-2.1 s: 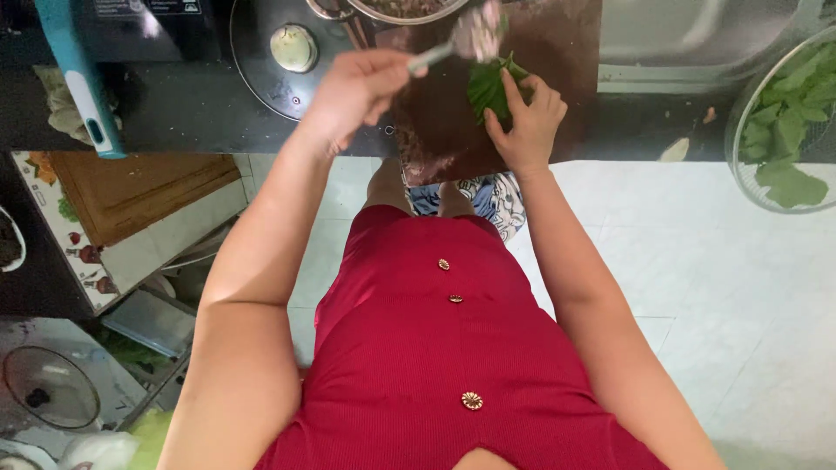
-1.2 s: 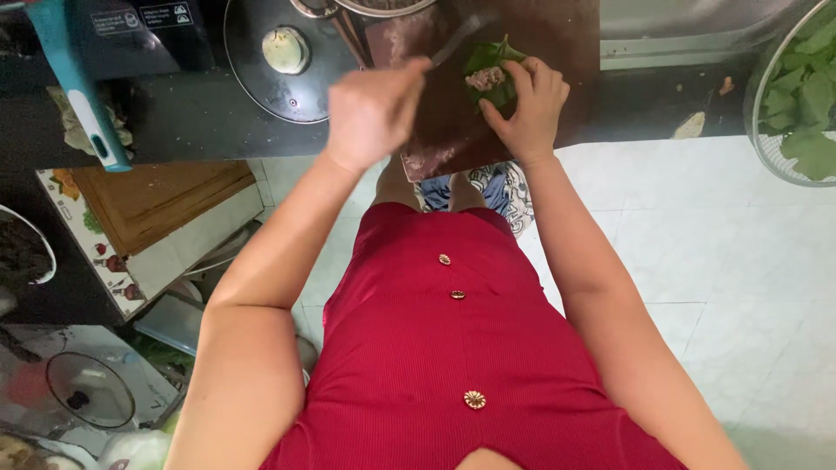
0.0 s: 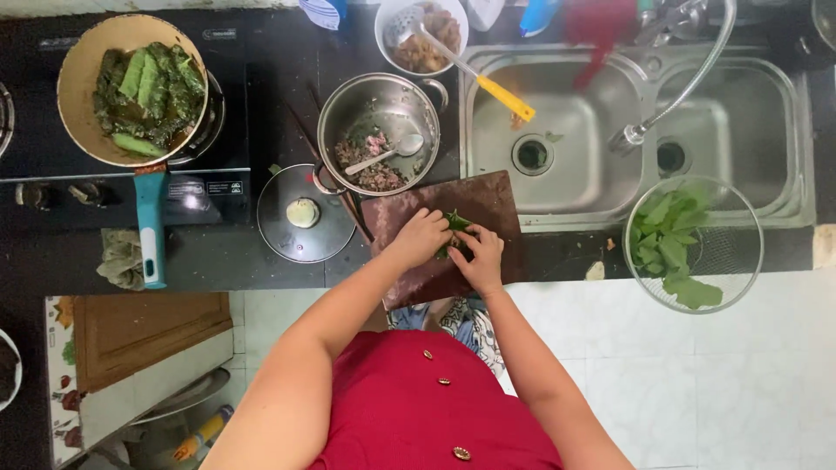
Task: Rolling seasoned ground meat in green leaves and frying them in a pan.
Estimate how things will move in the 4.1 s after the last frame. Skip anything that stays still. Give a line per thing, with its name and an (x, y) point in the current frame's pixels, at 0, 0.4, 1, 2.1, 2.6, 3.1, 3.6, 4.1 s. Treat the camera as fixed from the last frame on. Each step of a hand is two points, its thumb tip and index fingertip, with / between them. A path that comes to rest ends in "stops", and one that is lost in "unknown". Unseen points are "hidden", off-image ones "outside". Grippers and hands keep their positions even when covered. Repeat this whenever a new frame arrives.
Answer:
left hand: (442, 242)/(446, 237) (446, 247)/(446, 241) (443, 245)/(443, 240) (441, 271)/(442, 259) (439, 261)/(439, 252) (444, 257)/(443, 250) (445, 256)/(445, 244) (452, 246)/(453, 240)

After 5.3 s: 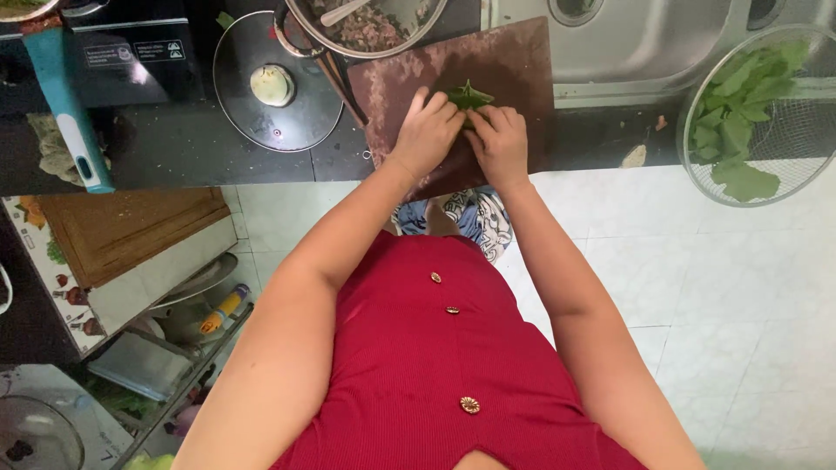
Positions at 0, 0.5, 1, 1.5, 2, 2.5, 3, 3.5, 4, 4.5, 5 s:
green leaf wrap: (468, 99) (466, 100) (471, 97) (472, 98) (474, 99) (474, 104) (476, 128) (487, 151) (483, 141) (500, 106) (495, 114)
long wooden chopsticks: (328, 68) (328, 68) (328, 68) (328, 68) (328, 68) (328, 68) (328, 68) (302, 60) (268, 123) (322, 309) (380, 225)
left hand: (456, 127)/(461, 114) (453, 126)/(458, 109) (457, 118)/(462, 101) (458, 114)/(460, 109) (460, 104)/(460, 93) (463, 108)/(462, 108) (360, 131)/(367, 105) (355, 117)/(355, 110) (344, 159)/(353, 144) (308, 199)/(305, 190) (389, 145)/(367, 146)
right hand: (469, 133)/(470, 111) (470, 122)/(472, 111) (471, 117)/(471, 109) (470, 118)/(472, 105) (472, 108)/(477, 94) (473, 113)/(479, 99) (493, 139)/(499, 130) (500, 157)/(507, 147) (501, 149)/(508, 139) (520, 118)/(529, 107) (515, 121)/(525, 111)

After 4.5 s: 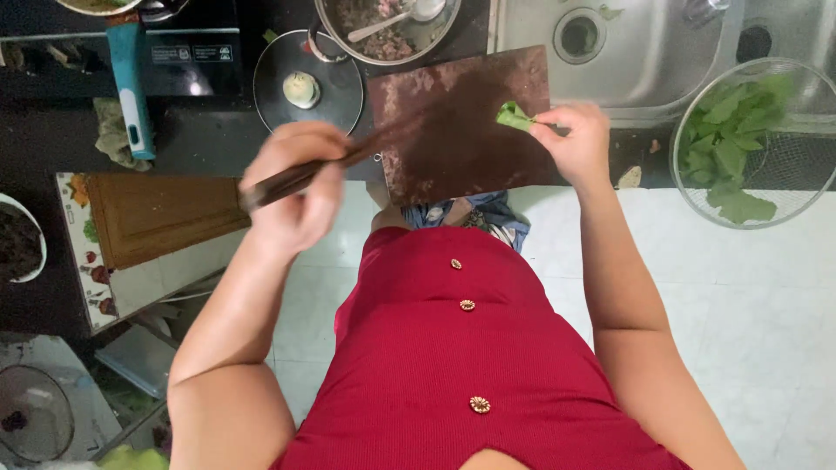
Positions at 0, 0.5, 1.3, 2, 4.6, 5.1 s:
green leaf wrap: (515, 117) (509, 121) (419, 150) (324, 110) hidden hidden
long wooden chopsticks: (359, 150) (398, 142) (177, 245) (76, 186) hidden hidden
left hand: (333, 161)/(332, 150) (410, 130)/(390, 130) (282, 209)/(279, 198) (20, 158)/(101, 176) unknown
right hand: (533, 129)/(541, 119) (528, 129)/(538, 121) (456, 142)/(458, 131) (350, 115)/(337, 47) (428, 129)/(442, 90) (426, 127)/(438, 89)

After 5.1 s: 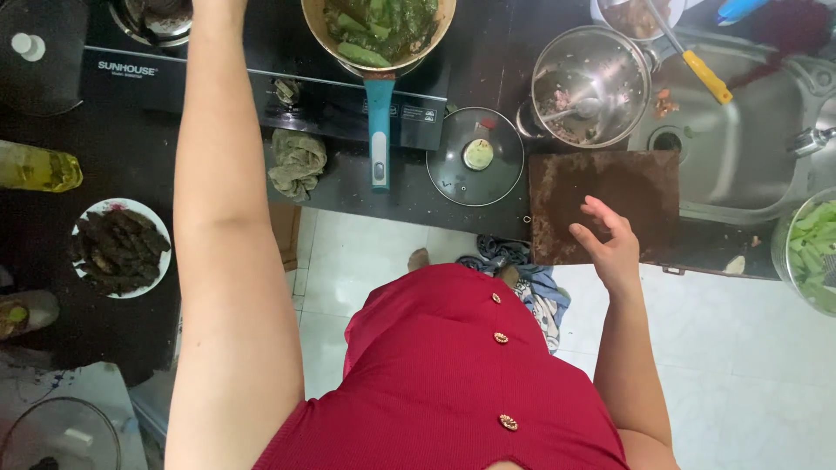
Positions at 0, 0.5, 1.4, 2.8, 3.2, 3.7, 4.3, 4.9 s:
long wooden chopsticks: hidden hidden (275, 44) (285, 20) (274, 55) (311, 69) (283, 68) (325, 83)
right hand: (572, 230)/(588, 200) (571, 233)/(587, 205) (562, 237)/(576, 214) (560, 239)/(573, 216) stops

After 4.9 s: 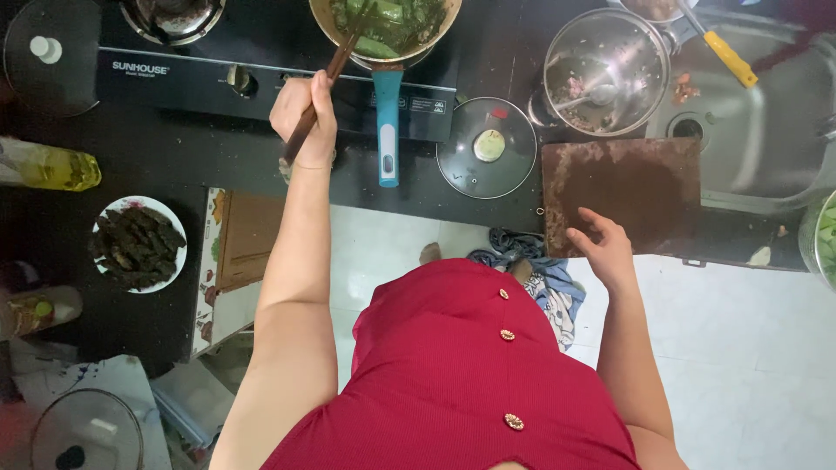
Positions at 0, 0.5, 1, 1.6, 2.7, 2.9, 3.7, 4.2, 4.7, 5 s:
long wooden chopsticks: (332, 73) (303, 84) (306, 85) (333, 113) (313, 108) (306, 116) (293, 117) (290, 120) stops
left hand: (318, 72)/(323, 88) (287, 63)/(297, 81) (302, 56)/(307, 74) (328, 108)/(334, 116) (279, 110)/(296, 116) (274, 117)/(289, 123) (256, 116)/(273, 124) (254, 122)/(271, 130) (250, 126)/(269, 129) (249, 131)/(267, 134)
right hand: (569, 232)/(581, 210) (568, 231)/(580, 209) (567, 232)/(579, 211) (570, 233)/(589, 214) (764, 127)/(809, 87) outside outside outside outside outside

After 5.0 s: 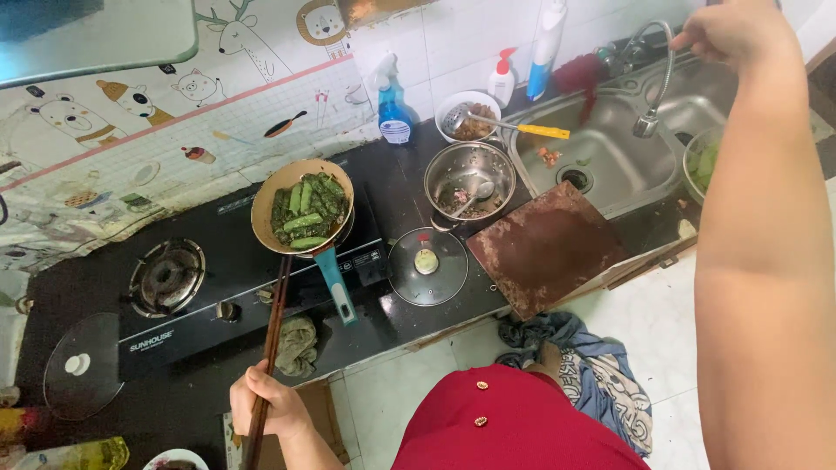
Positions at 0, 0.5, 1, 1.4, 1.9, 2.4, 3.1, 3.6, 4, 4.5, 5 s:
left hand: (244, 367)/(259, 366) (242, 368)/(258, 367) (239, 372)/(255, 368) (237, 372)/(254, 369) (241, 372)/(260, 367) (239, 372)/(257, 367) (240, 372)/(258, 367) (243, 371)/(261, 367) (244, 374)/(262, 371) (244, 377)/(263, 373) (244, 384)/(263, 377)
right hand: (687, 30)/(687, 25) (633, 112)/(639, 56) (573, 233)/(562, 188) (555, 283)/(543, 241) (534, 317)/(523, 280) (533, 319)/(520, 285) (532, 322)/(519, 286) (531, 322)/(518, 288) (532, 324)/(518, 289) stops

